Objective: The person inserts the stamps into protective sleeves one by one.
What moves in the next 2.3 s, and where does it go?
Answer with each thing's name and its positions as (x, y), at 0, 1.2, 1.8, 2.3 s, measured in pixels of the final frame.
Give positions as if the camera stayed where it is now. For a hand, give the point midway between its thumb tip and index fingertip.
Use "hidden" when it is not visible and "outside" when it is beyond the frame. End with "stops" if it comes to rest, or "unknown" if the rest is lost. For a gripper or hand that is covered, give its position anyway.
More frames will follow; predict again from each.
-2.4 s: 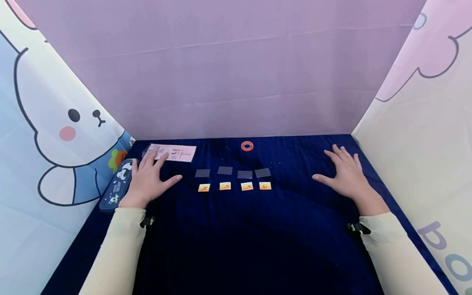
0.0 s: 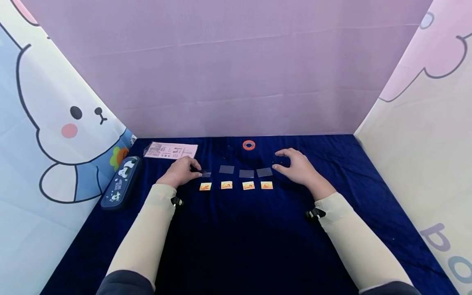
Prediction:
clear plastic stamp sleeve: (205, 174) (188, 144) (183, 142) (179, 141)
left hand: (199, 173) (186, 148) (179, 144) (175, 143)
right hand: (273, 160) (247, 164) (234, 168) (220, 175)

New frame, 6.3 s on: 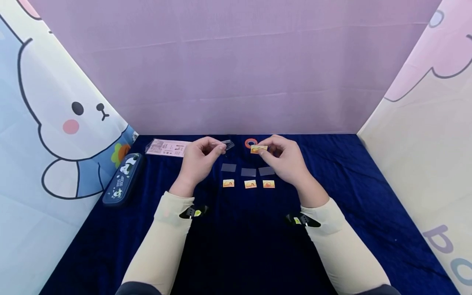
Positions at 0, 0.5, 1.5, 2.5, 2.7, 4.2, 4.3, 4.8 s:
clear plastic stamp sleeve: (228, 145) (237, 152) (239, 154) stops
yellow-orange postage stamp: (259, 149) (258, 148) (252, 152) (251, 154) stops
left hand: (223, 147) (232, 153) (235, 156) (235, 157) (235, 157) (234, 155) stops
right hand: (256, 149) (256, 148) (249, 152) (249, 154) (248, 155) (253, 154) stops

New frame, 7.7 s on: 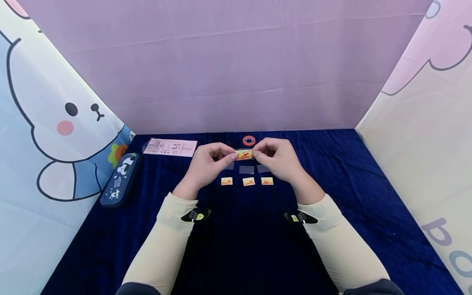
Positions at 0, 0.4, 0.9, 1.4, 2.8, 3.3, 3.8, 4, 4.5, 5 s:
clear plastic stamp sleeve: (240, 154) (239, 153) (224, 146) (210, 141) (200, 156) (199, 164) (199, 167) stops
yellow-orange postage stamp: (243, 155) (240, 153) (224, 146) (209, 141) (200, 156) (199, 164) (199, 167) stops
yellow-orange postage stamp: (226, 181) (226, 181) (226, 181) (226, 181) (226, 181) (226, 181) (226, 181) (226, 181) (228, 180) (235, 171)
left hand: (235, 155) (231, 153) (216, 146) (201, 141) (191, 156) (190, 163) (190, 167) (191, 167) (192, 165) (195, 163)
right hand: (251, 153) (250, 151) (250, 152) (248, 156) (236, 174) (232, 178) (229, 180) (228, 180) (230, 181) (235, 174)

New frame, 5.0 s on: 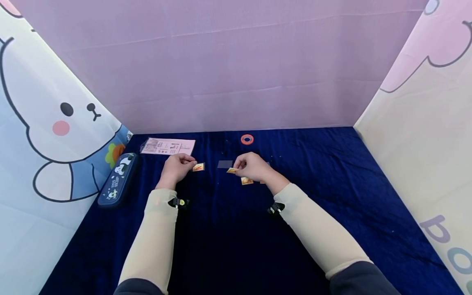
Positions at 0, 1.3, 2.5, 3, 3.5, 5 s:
yellow-orange postage stamp: (233, 170) (269, 141) (279, 134) (275, 132) (270, 133) (256, 143)
clear plastic stamp sleeve: (225, 164) (225, 164) (229, 154) (233, 146) (235, 145) (241, 148)
left hand: (193, 162) (218, 161) (226, 156) (230, 148) (231, 148) (236, 150)
right hand: (234, 173) (270, 141) (279, 133) (277, 131) (272, 133) (257, 141)

